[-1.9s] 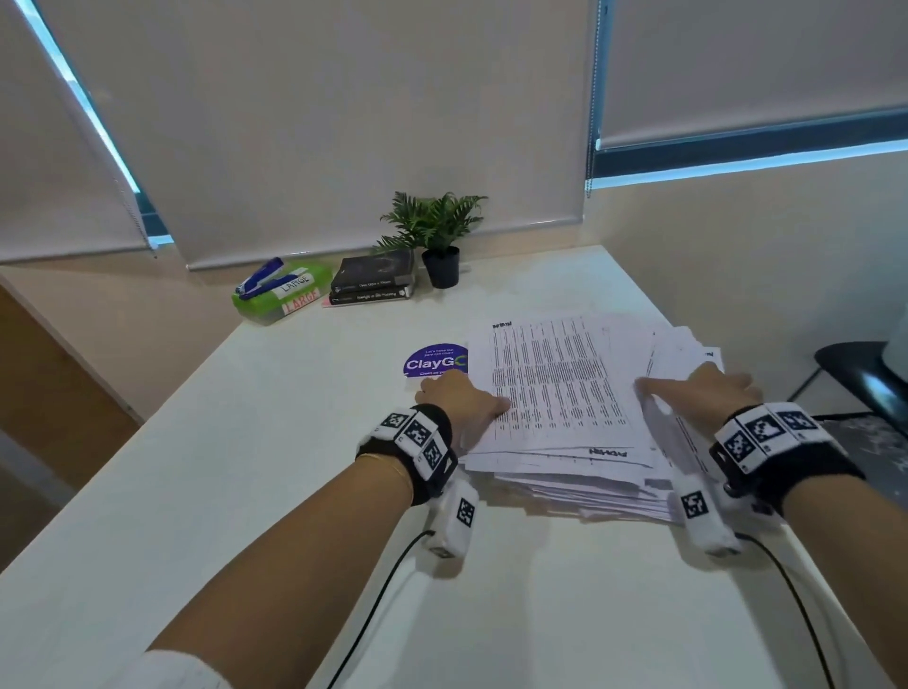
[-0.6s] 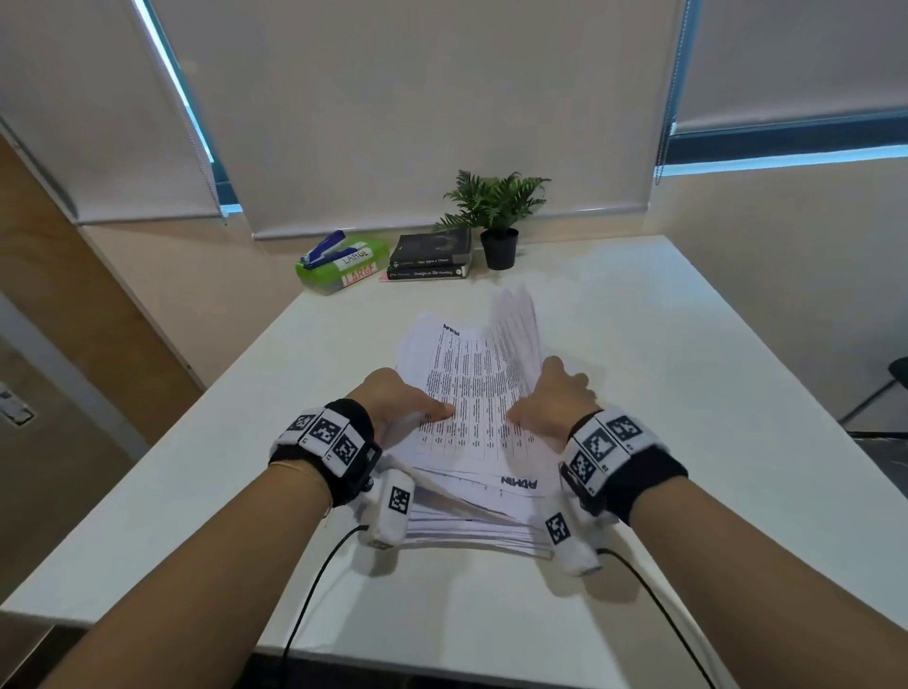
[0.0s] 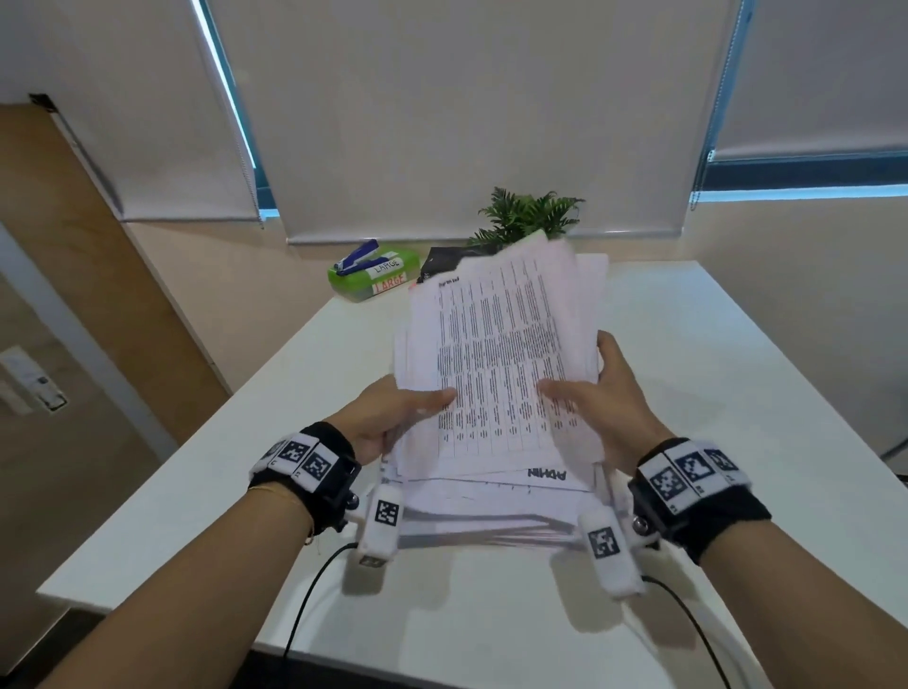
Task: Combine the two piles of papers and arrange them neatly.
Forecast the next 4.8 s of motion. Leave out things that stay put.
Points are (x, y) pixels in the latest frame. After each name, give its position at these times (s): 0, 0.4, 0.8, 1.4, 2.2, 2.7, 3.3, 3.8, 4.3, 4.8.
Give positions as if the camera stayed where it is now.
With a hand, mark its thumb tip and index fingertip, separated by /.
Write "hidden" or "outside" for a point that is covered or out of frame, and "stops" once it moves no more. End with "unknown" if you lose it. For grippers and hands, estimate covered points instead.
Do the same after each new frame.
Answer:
stack of printed white papers: (497, 386) (492, 270) (488, 329) (488, 332) (487, 332) (484, 331) (485, 331) (484, 336) (487, 325) (491, 344)
left hand: (460, 394)/(436, 394) (445, 301)/(377, 257) (449, 306)/(378, 257) (404, 186)/(398, 198) (432, 322)/(402, 270) (427, 282)/(364, 255) (432, 247)/(387, 172) (428, 295)/(387, 249) (448, 299)/(415, 265) (439, 310)/(425, 273)
right hand: (542, 388)/(571, 337) (527, 288)/(553, 257) (507, 310)/(534, 255) (507, 300)/(548, 249) (528, 293)/(542, 263) (511, 322)/(520, 269) (514, 269)/(594, 171) (573, 218)/(559, 220) (509, 301)/(523, 267) (532, 308)/(542, 262)

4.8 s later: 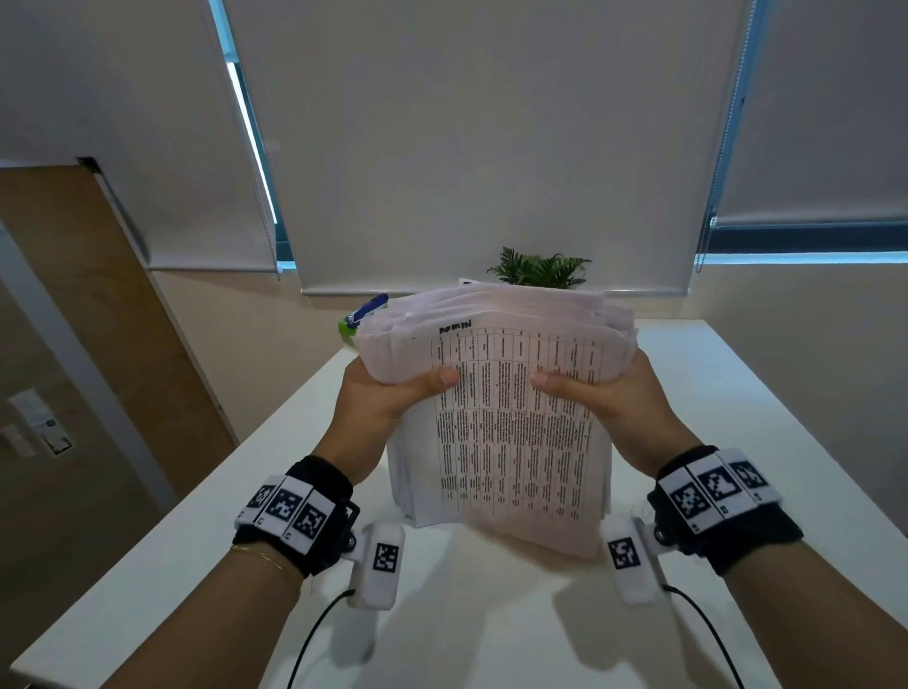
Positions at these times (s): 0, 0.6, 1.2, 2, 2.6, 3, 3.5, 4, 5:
stack of printed white papers: (499, 415) (500, 418) (494, 419) (493, 418) (494, 414) (494, 407) (493, 397) (498, 401) (523, 377)
left hand: (447, 379)/(435, 341) (440, 375)/(427, 343) (434, 364)/(423, 339) (434, 365)/(428, 339) (444, 371)/(435, 340) (465, 379)/(411, 339) (456, 371)/(426, 340) (463, 385)/(450, 363) (452, 375)/(446, 360)
right hand: (541, 382)/(551, 334) (599, 347)/(589, 337) (623, 336)/(593, 322) (672, 296)/(571, 301) (530, 379)/(539, 340) (518, 390)/(587, 323) (510, 387)/(554, 326) (520, 373)/(541, 340) (585, 382)/(584, 360)

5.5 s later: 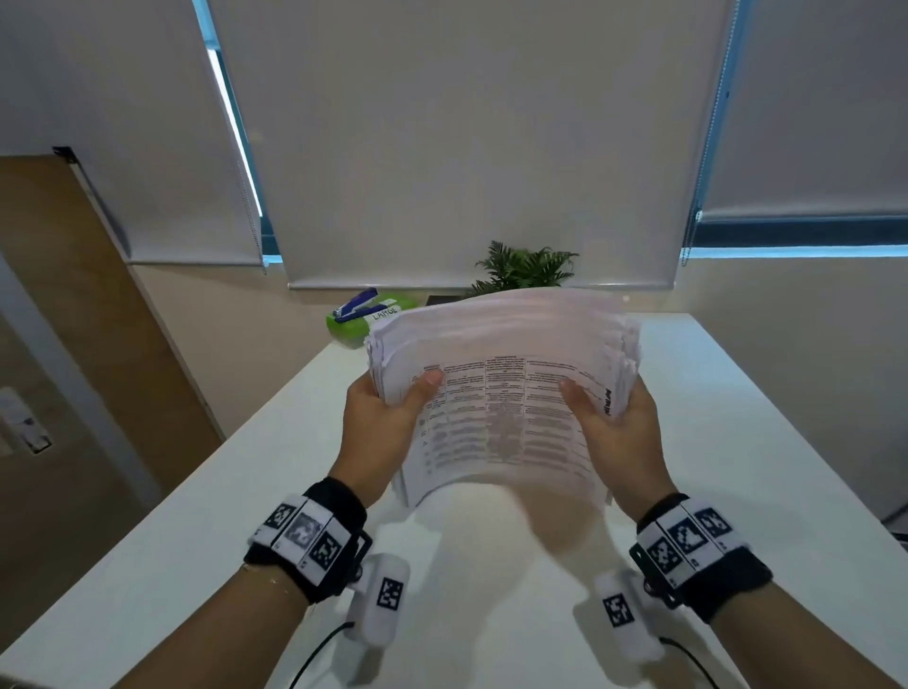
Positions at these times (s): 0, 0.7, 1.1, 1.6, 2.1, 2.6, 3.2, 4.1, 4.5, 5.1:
stack of printed white papers: (504, 395) (502, 414) (503, 412) (504, 414) (504, 418) (502, 417) (494, 424) stops
left hand: (435, 371)/(427, 365) (427, 360)/(415, 312) (425, 367)/(409, 308) (413, 344)/(414, 315) (387, 335)/(399, 331) (442, 368)/(426, 318) (431, 381)/(392, 333) (410, 383)/(382, 316) (406, 371)/(395, 316) (411, 374)/(397, 317)
right hand: (566, 381)/(578, 354) (595, 318)/(578, 313) (595, 313)/(597, 280) (607, 320)/(613, 323) (602, 328)/(595, 337) (558, 363)/(573, 318) (558, 419)/(556, 385) (563, 361)/(565, 325) (576, 350)/(575, 315) (576, 360)/(582, 363)

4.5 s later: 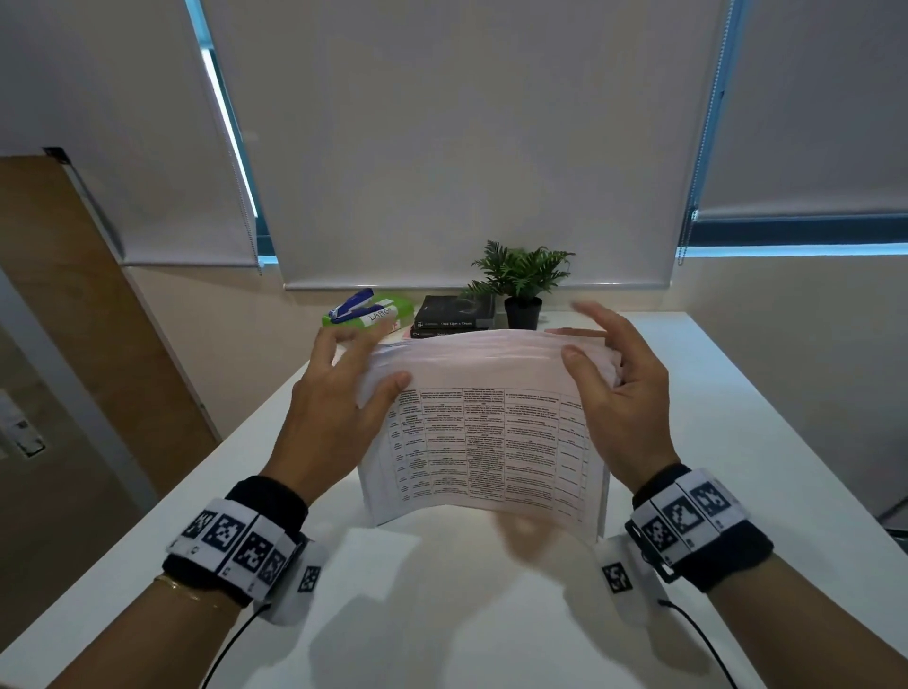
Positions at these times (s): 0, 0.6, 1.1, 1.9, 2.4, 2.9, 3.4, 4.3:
left hand: (401, 372)/(390, 317) (406, 375)/(392, 319) (415, 387)/(397, 301) (435, 401)/(423, 331) (442, 425)/(435, 406) (430, 393)/(395, 344) (415, 367)/(411, 320) (405, 336)/(402, 319)
right hand: (572, 350)/(571, 315) (572, 360)/(579, 364) (552, 371)/(571, 339) (557, 393)/(580, 352) (549, 428)/(552, 402) (561, 399)/(577, 366) (585, 356)/(584, 343) (577, 361)/(579, 337)

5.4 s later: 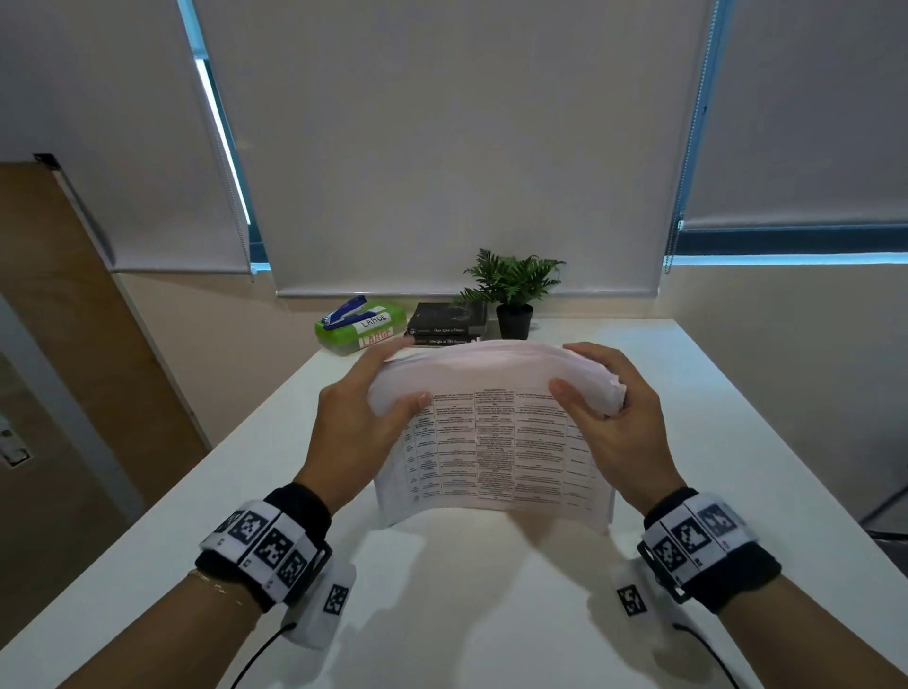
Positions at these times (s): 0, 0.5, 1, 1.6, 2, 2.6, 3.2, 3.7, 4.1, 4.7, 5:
stack of printed white papers: (494, 430) (517, 418) (507, 367) (487, 404) (484, 401) (490, 411) (492, 413) (492, 414) (491, 417) (481, 408) (484, 403)
left hand: (428, 393)/(407, 333) (446, 380)/(445, 373) (409, 337)/(412, 313) (460, 381)/(446, 353) (450, 368)/(434, 343) (434, 313)/(436, 277) (444, 323)/(439, 258) (446, 329)/(451, 262) (444, 334)/(407, 282) (450, 360)/(440, 342) (451, 359)/(440, 340)
right hand: (557, 387)/(567, 355) (556, 394)/(543, 350) (555, 327)/(553, 294) (524, 369)/(539, 358) (518, 370)/(540, 348) (544, 311)/(540, 298) (533, 319)/(538, 295) (525, 327)/(542, 278) (537, 334)/(577, 292) (503, 381)/(508, 377) (507, 379)/(518, 371)

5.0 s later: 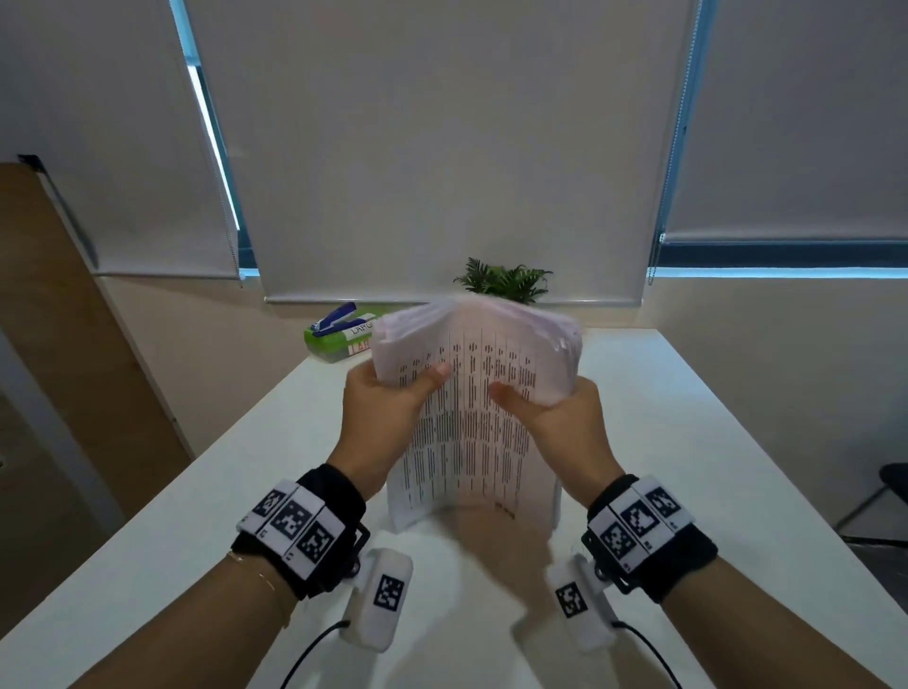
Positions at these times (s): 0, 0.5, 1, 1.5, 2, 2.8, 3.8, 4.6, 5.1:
stack of printed white papers: (474, 409) (473, 409) (470, 412) (475, 407) (477, 390) (473, 400) (474, 406) stops
left hand: (442, 366)/(431, 347) (410, 331)/(398, 282) (417, 331)/(403, 288) (437, 330)/(418, 309) (449, 358)/(438, 340) (405, 348)/(358, 295) (408, 403)/(397, 389) (393, 358)/(375, 322) (414, 334)/(405, 268)
right hand: (496, 386)/(507, 378) (530, 325)/(546, 295) (541, 319)/(535, 306) (533, 328)/(544, 306) (499, 374)/(506, 368) (547, 359)/(574, 301) (531, 447)/(539, 427) (549, 378)/(583, 318) (513, 329)/(530, 275)

